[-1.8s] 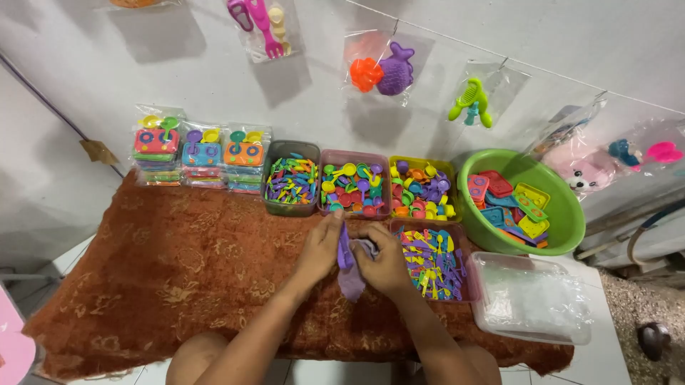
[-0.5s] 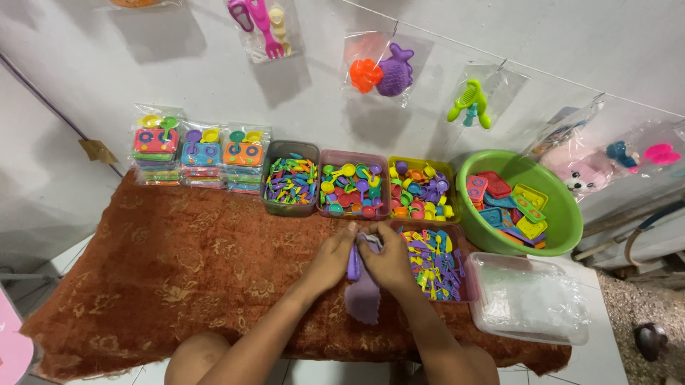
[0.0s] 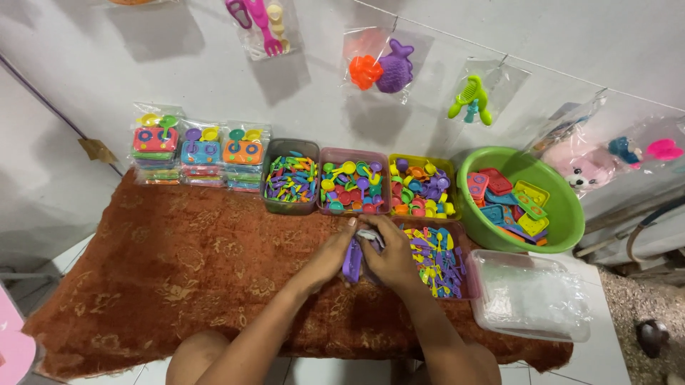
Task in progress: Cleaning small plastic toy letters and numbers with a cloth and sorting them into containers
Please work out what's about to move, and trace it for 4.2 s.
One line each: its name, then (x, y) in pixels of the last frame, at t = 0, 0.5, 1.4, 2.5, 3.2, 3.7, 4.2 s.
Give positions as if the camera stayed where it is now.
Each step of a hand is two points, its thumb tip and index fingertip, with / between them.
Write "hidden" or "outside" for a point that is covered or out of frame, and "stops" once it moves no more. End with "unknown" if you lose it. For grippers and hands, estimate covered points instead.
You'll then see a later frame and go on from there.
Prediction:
purple toy stove: (352, 260) (350, 244) (360, 246) (347, 244) (355, 256) stops
lilac cleaning cloth: (368, 255) (349, 273) (351, 285) (363, 270) (369, 272) (373, 270) (367, 277)
left hand: (352, 220)/(362, 253) (353, 238)/(361, 217) (364, 275)/(365, 223) (352, 216)/(355, 240) (359, 222)/(361, 251) (354, 222)/(367, 253) (355, 225)/(363, 225)
right hand: (358, 237)/(356, 224) (357, 239)/(359, 232) (363, 237)/(364, 233) (352, 241)/(355, 239) (360, 238)/(360, 235) stops

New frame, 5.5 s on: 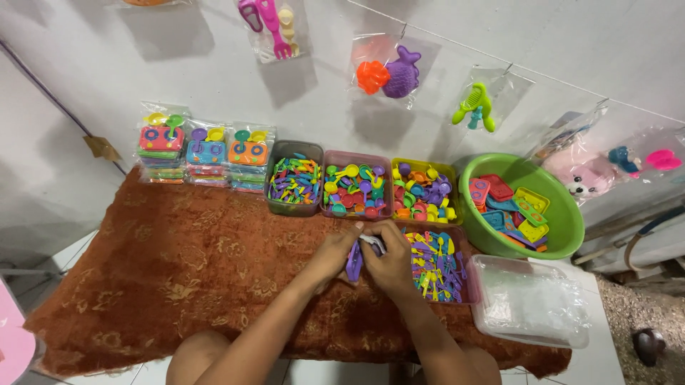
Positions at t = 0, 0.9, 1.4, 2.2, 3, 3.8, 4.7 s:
purple toy stove: (354, 261) (343, 272) (362, 249) (365, 261) (361, 224) (365, 236) (363, 232)
lilac cleaning cloth: (370, 248) (413, 257) (402, 242) (402, 242) (377, 226) (339, 223) (392, 211)
left hand: (362, 225)/(365, 250) (342, 277)/(333, 254) (387, 246)/(367, 230) (387, 236)/(380, 220) (375, 231)/(366, 213) (381, 256)/(377, 224) (363, 224)/(359, 216)
right hand: (361, 238)/(364, 236) (427, 211)/(426, 210) (409, 214)/(413, 202) (431, 224)/(425, 194) (394, 217)/(394, 205) (377, 217)/(365, 219) (414, 211)/(408, 208)

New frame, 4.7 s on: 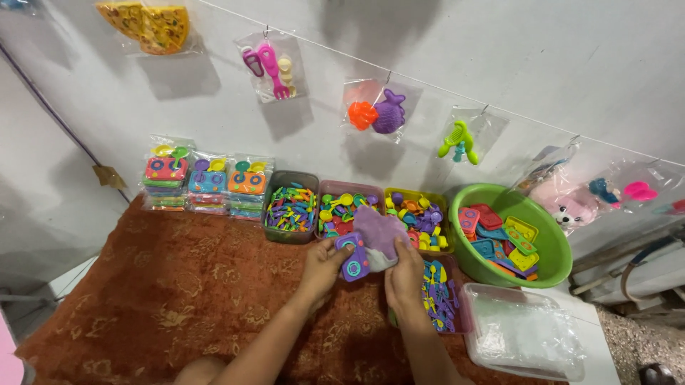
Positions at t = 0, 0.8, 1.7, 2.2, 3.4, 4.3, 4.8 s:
purple toy stove: (352, 257) (338, 248) (340, 250) (331, 264) (317, 244) (330, 243) (338, 246)
lilac cleaning cloth: (379, 236) (352, 256) (348, 245) (336, 242) (330, 257) (337, 265) (347, 269)
left hand: (352, 249)/(348, 242) (347, 250)/(347, 240) (352, 257)/(351, 250) (327, 242)/(340, 237) (299, 229)/(321, 237) (323, 222)/(323, 218) (329, 230)/(342, 239)
right hand: (399, 236)/(393, 233) (357, 251)/(347, 238) (354, 253)/(343, 237) (337, 268)/(334, 260) (330, 281)/(324, 259) (337, 260)/(340, 252) (357, 245)/(350, 229)

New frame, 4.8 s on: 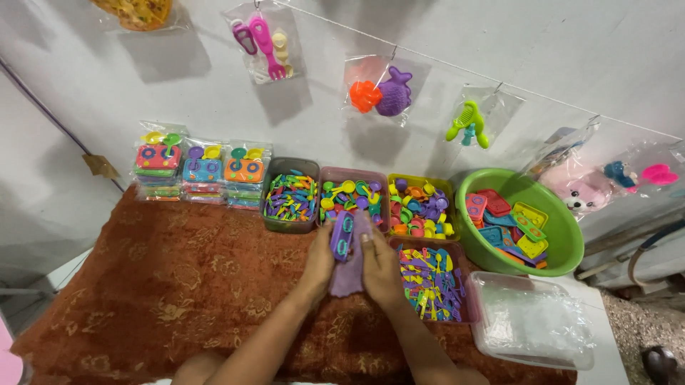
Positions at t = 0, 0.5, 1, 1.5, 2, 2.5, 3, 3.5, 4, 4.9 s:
purple toy stove: (342, 236) (349, 247) (337, 249) (332, 251) (336, 252) (341, 258) (328, 249) (316, 241) (314, 235) (303, 240)
lilac cleaning cloth: (352, 261) (368, 232) (346, 247) (340, 240) (345, 230) (346, 228) (340, 233) (333, 240) (327, 246) (324, 242)
left hand: (333, 220)/(346, 229) (347, 227)/(357, 218) (321, 219)/(348, 227) (315, 221)/(338, 223) (317, 219)/(346, 240) (329, 221)/(341, 218) (318, 221)/(340, 229) (282, 212)/(326, 215) (292, 214)/(332, 218) (280, 216)/(322, 219)
right hand: (363, 236)/(355, 219) (374, 235)/(361, 260) (351, 250)/(348, 225) (343, 255)/(339, 231) (346, 253)/(341, 227) (343, 255)/(341, 228) (340, 263)/(331, 236) (333, 268)/(323, 240) (331, 272)/(319, 246) (322, 276)/(309, 252)

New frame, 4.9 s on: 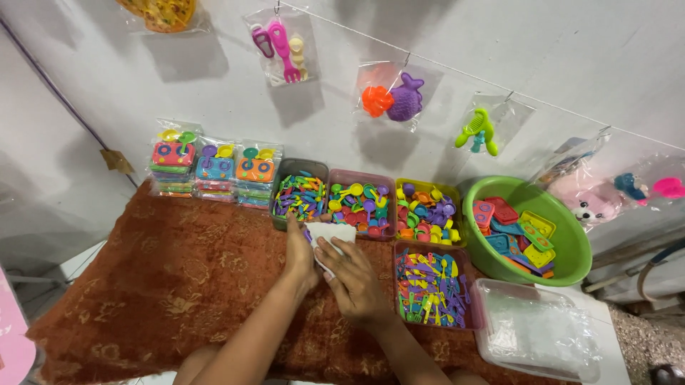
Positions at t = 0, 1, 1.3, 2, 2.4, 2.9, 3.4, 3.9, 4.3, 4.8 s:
purple toy stove: (309, 238) (322, 235) (320, 236) (332, 242) (324, 242) (320, 238) (315, 235) (321, 244) (314, 237) (325, 240)
lilac cleaning cloth: (331, 241) (324, 284) (331, 270) (345, 269) (340, 265) (335, 275) (329, 262) (338, 250) (329, 250) (335, 267)
left hand: (288, 215)/(329, 219) (287, 217)/(326, 216) (282, 219)/(323, 215) (293, 219)/(334, 216) (286, 222)/(325, 219) (283, 225)/(321, 214) (276, 229)/(307, 229) (293, 229)/(330, 226) (277, 225)/(306, 222) (298, 220)/(338, 224)
right hand: (327, 274)/(315, 250) (329, 278)/(320, 253) (333, 275)/(323, 247) (350, 250)/(345, 228) (344, 258)/(339, 234) (344, 262)/(342, 236) (328, 281)/(321, 251) (331, 275)/(325, 247) (325, 278)/(317, 252) (332, 273)/(325, 249)

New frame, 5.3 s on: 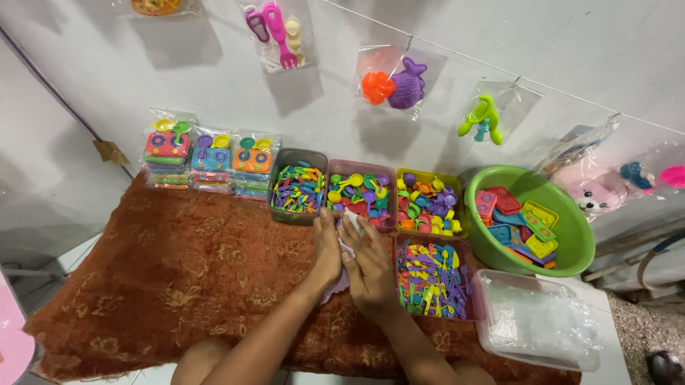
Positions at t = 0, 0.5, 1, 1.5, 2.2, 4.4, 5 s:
purple toy stove: (336, 238) (349, 247) (344, 245) (330, 232) (323, 226) (352, 287) (352, 287)
lilac cleaning cloth: (345, 255) (358, 251) (353, 254) (346, 262) (335, 278) hidden hidden
left hand: (322, 213)/(344, 218) (330, 220)/(337, 202) (333, 215)/(344, 197) (297, 208)/(326, 208) (290, 213)/(320, 206) unknown
right hand: (344, 256)/(337, 228) (362, 235)/(351, 218) (356, 241)/(346, 217) (353, 245)/(344, 224) (338, 262)/(332, 236) (437, 204)/(437, 203) (428, 204)/(430, 207)

